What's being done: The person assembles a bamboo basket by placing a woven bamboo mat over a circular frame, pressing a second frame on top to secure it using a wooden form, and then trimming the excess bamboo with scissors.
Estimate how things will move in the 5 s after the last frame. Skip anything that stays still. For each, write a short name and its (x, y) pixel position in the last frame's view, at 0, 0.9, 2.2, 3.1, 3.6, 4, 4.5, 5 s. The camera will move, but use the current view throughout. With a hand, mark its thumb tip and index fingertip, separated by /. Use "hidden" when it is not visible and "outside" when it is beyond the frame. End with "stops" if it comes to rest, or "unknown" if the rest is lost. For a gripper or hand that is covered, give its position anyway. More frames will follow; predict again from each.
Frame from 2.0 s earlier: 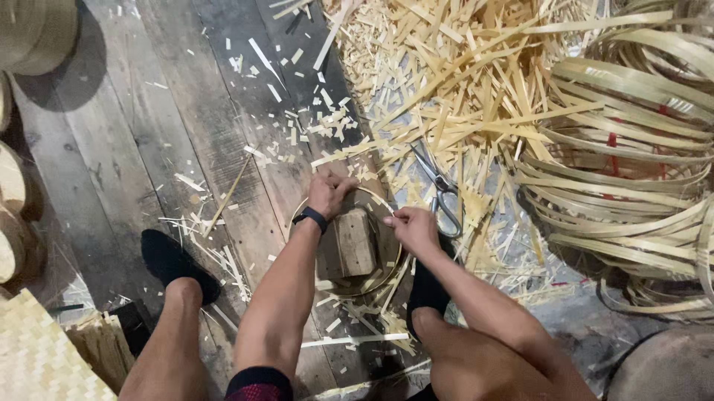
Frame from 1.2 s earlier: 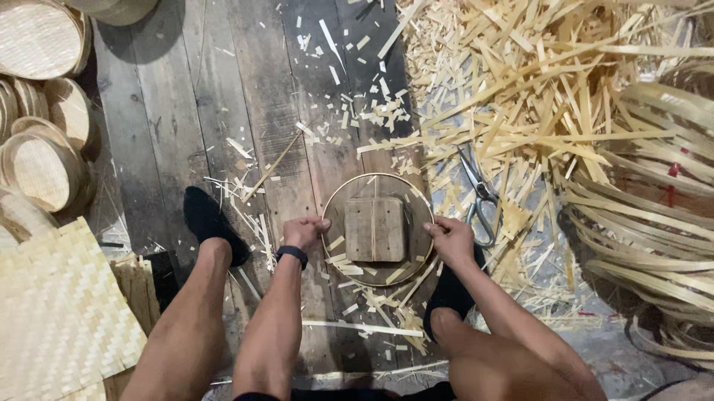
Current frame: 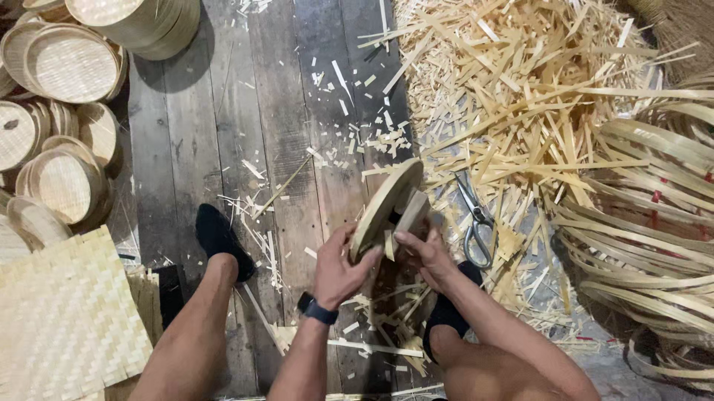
round wooden form with block handle: (399, 212) (452, 228) (384, 214) (370, 210) hidden hidden hidden hidden
round woven bamboo basket: (382, 208) (329, 231) (271, 43) stops
woven bamboo mat: (61, 320) (61, 320) (61, 320) (28, 317) (357, 214) (376, 219) (378, 221) (374, 216)
left hand: (376, 249)/(361, 224) (279, 228)/(291, 235) (340, 214)/(340, 214) (170, 254)/(128, 242) (341, 265)/(365, 245) (323, 227)/(302, 219) (332, 236)/(321, 231) (370, 265)/(390, 241)
right hand: (398, 236)/(411, 215) (494, 247)/(460, 234) (437, 221)/(414, 221) (445, 245)/(444, 240) (459, 209)/(437, 212) (431, 225)/(435, 224) stops

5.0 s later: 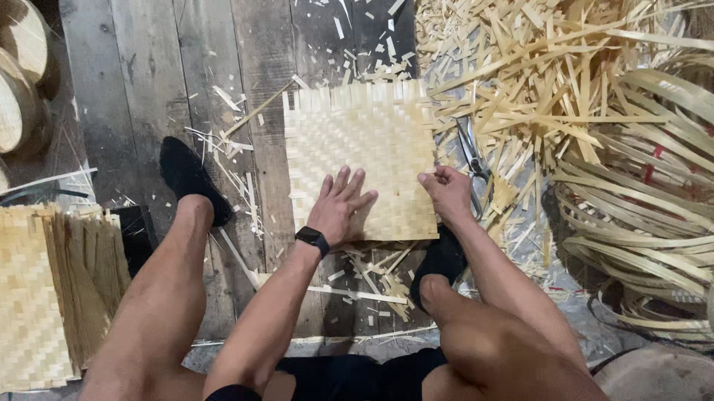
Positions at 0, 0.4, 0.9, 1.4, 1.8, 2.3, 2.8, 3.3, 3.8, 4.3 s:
woven bamboo mat: (360, 163) (366, 164) (357, 165) (380, 163) stops
thin bamboo hoop: hidden hidden outside (635, 285) (474, 375) (465, 280) (415, 194) (394, 169) (388, 144) (384, 176)
left hand: (353, 216)/(376, 191) (358, 219)/(379, 192) (351, 214)/(374, 190) (520, 254)/(550, 224) (431, 181)/(441, 255) (379, 178)/(406, 208) (283, 129)/(290, 160) (265, 131)/(273, 165) (274, 147)/(286, 171) (303, 153)/(316, 147)
right hand: (421, 177)/(425, 175) (432, 179)/(441, 171) (713, 286)/outside (689, 303)/(709, 277) (458, 298)/(472, 285) (417, 205)/(438, 181) (557, 131)/(523, 163) (552, 117)/(544, 173) (529, 118)/(512, 165) (467, 119)/(447, 141)

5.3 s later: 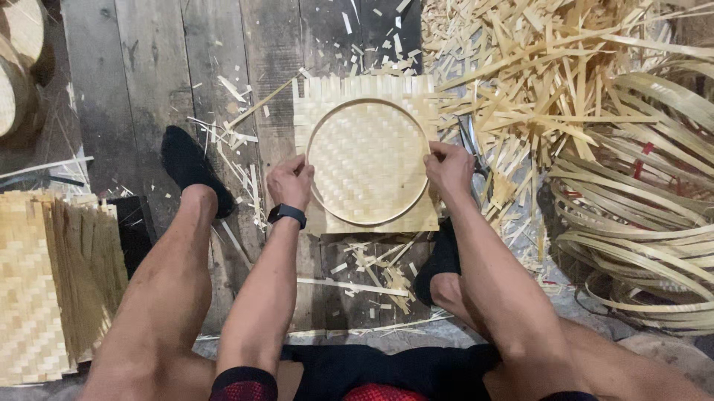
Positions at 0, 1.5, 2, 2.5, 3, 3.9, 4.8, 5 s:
woven bamboo mat: (367, 157) (367, 157) (367, 157) (377, 156) (371, 152) (369, 175) (360, 177) (364, 177)
thin bamboo hoop: (368, 162) (370, 166) (363, 169) (378, 170) (371, 166) (366, 178) stops
left hand: (310, 167)/(302, 155) (314, 174)/(308, 170) (311, 168)/(301, 158) (363, 98)/(362, 98) (359, 98)/(358, 96) (371, 98)/(363, 106) (366, 104)/(352, 120) (351, 107)/(343, 111)
right hand: (429, 156)/(430, 143) (430, 157)/(435, 150) (404, 169)/(419, 144) (353, 224)/(348, 182) (355, 211)/(344, 179) (390, 101)/(407, 111) (403, 111)/(402, 139) (402, 113)/(397, 142)

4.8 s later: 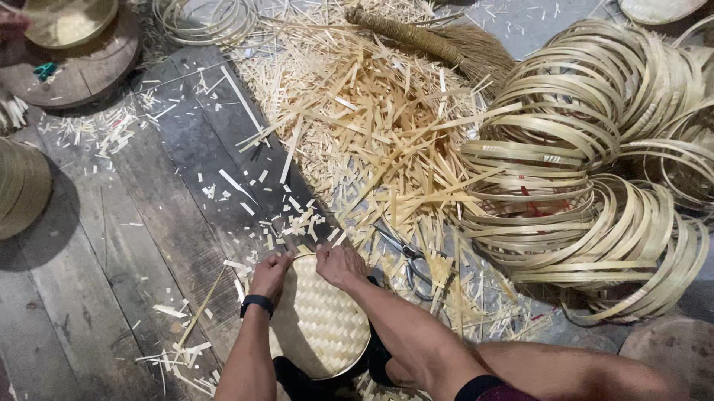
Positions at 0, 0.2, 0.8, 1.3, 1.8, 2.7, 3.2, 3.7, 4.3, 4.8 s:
woven bamboo mat: (317, 314) (320, 313) (318, 317) (316, 304) (312, 309) (315, 311) (313, 309) (311, 308) (316, 307) (323, 299)
small woven bamboo offcut: (440, 270) (440, 270) (440, 270) (440, 270) (440, 270) hidden hidden (450, 169) hidden hidden
left hand: (290, 253)/(286, 270) (278, 264)/(274, 268) (248, 319)/(250, 316) (240, 352)/(251, 352) (243, 341)/(254, 335) (344, 307)/(287, 293) (343, 317)/(304, 284) (347, 325)/(306, 284) (351, 306)/(291, 292) (355, 294)/(303, 275)
right hand: (319, 246)/(332, 264) (319, 247)/(330, 268) (345, 241)/(347, 247) (415, 261)/(424, 255) (355, 286)/(366, 280) (419, 278)/(427, 252) (430, 284)/(440, 253) (451, 159)/(458, 143) (430, 283)/(430, 266) (425, 297)/(418, 282)

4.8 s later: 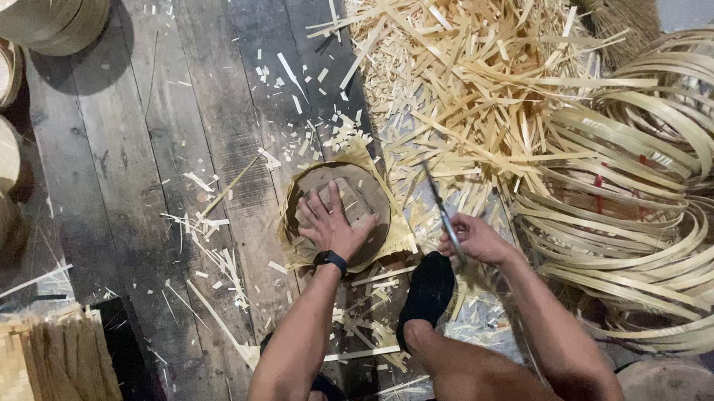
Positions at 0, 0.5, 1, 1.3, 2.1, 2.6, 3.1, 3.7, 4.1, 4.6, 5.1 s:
round wooden form with block handle: (338, 216) (336, 217) (339, 219) (340, 221) (340, 229) (342, 233) stops
woven bamboo mat: (344, 213) (340, 216) (342, 218) (342, 222) (335, 230) (337, 235) (336, 235) (332, 235) (333, 234) (333, 238) (337, 232)
thin bamboo hoop: (338, 216) (336, 217) (339, 219) (340, 221) (340, 229) (341, 233) stops
large metal scissors: (445, 217) (397, 196) (400, 195) (411, 200) (418, 198) (398, 201) (400, 199) (408, 201) (406, 199) (402, 202) (400, 196)
left hand: (377, 220)/(333, 182) (376, 220)/(331, 181) (375, 236)/(340, 186) (376, 246)/(349, 192) (373, 231)/(307, 198) (379, 245)/(326, 192) (368, 270)/(347, 200) (374, 249)/(311, 204) (361, 261)/(328, 198) (351, 274)/(342, 205) (368, 241)/(304, 207)
right hand: (446, 250)/(445, 234) (407, 212)/(421, 202) (405, 211)/(427, 197) (411, 214)/(432, 204) (415, 215)/(441, 207) (414, 211)/(423, 205) (416, 210)/(428, 208) (415, 211)/(434, 201) (410, 211)/(432, 205) (406, 216)/(432, 206) (414, 208)/(435, 200)

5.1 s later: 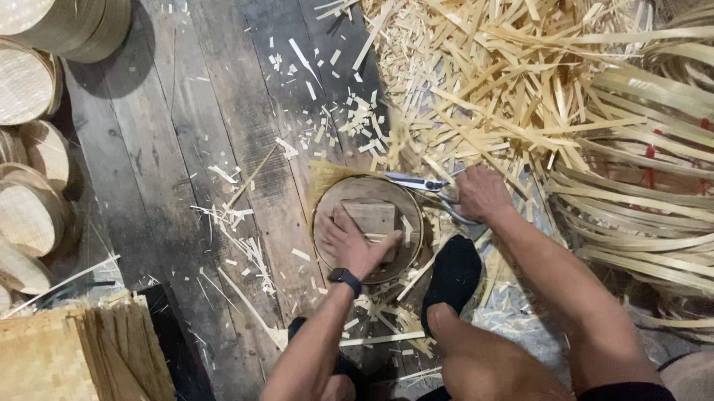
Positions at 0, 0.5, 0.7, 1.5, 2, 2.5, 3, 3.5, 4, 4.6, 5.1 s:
round wooden form with block handle: (368, 228) (370, 227) (372, 228) (364, 229) (365, 233) (363, 235) (357, 232) (379, 242) (379, 242) (377, 243) (373, 231)
woven bamboo mat: (366, 225) (369, 223) (371, 224) (364, 229) (365, 233) (363, 234) (357, 232) (374, 239) (380, 247) (377, 242) (374, 230)
thin bamboo hoop: (368, 228) (370, 227) (372, 227) (364, 229) (365, 233) (363, 234) (357, 232) (374, 239) (380, 247) (377, 242) (374, 230)
large metal scissors: (431, 186) (433, 188) (413, 183) (432, 188) (433, 194) (434, 195) (437, 185) (488, 169) (496, 178) stops
left hand: (398, 234)/(332, 201) (394, 254)/(358, 191) (395, 255)/(360, 191) (400, 245)/(346, 202) (389, 262)/(366, 199) (375, 272)/(382, 211) (356, 274)/(382, 214) (359, 195)/(346, 181) (391, 193)/(380, 190) (327, 240)/(324, 237) (330, 252)/(338, 254)
right hand: (446, 197)/(469, 188) (446, 196)/(463, 185) (434, 190)/(447, 180) (443, 198)/(461, 183) (442, 202)/(466, 190) (442, 206)/(466, 194) (451, 194)/(460, 184) (487, 210)/(509, 191) (424, 230)/(430, 232) (426, 237)/(433, 233) (428, 247)/(426, 249)

